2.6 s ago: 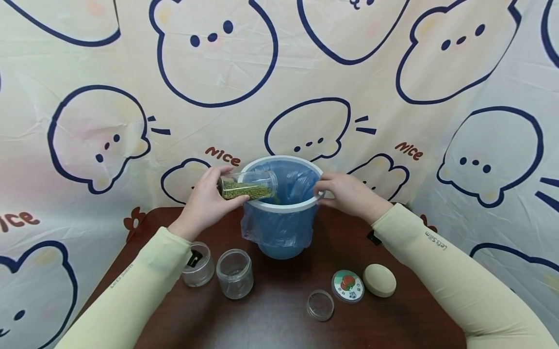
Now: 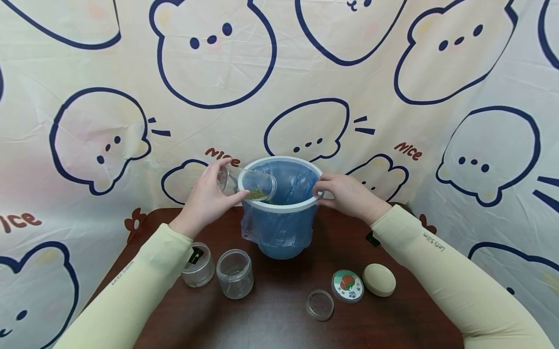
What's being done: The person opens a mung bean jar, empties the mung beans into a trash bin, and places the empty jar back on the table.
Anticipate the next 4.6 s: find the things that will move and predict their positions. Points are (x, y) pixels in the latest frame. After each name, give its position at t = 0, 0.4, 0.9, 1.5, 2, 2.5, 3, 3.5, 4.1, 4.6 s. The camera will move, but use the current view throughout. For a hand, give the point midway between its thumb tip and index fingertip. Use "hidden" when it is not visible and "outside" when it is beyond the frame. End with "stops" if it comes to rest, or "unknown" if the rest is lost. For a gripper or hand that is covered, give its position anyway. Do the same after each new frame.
tall clear plastic jar: (249, 184) (251, 182) (255, 181) (262, 181) (267, 180) (267, 179) (257, 182) (245, 189) (249, 217) (259, 259)
left hand: (234, 176) (234, 175) (245, 173) (257, 167) (258, 170) (247, 177) (243, 184) (236, 196) (245, 229) (260, 265)

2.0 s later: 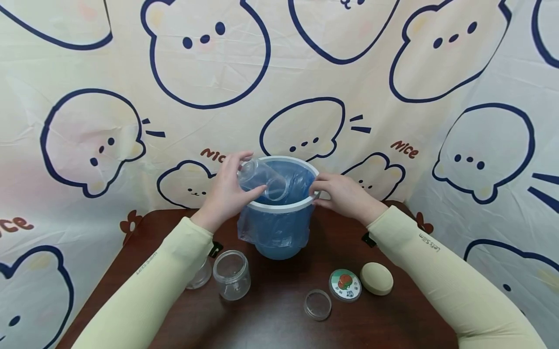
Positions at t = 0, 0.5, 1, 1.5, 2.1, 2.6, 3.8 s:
tall clear plastic jar: (262, 180) (262, 179) (252, 182) (240, 189) (244, 218) (255, 260) (269, 292)
left hand: (253, 170) (242, 177) (238, 185) (231, 197) (241, 230) (256, 266) (263, 297)
right hand: (306, 201) (306, 201) (307, 204) (319, 207) (334, 226) (333, 250) (325, 279)

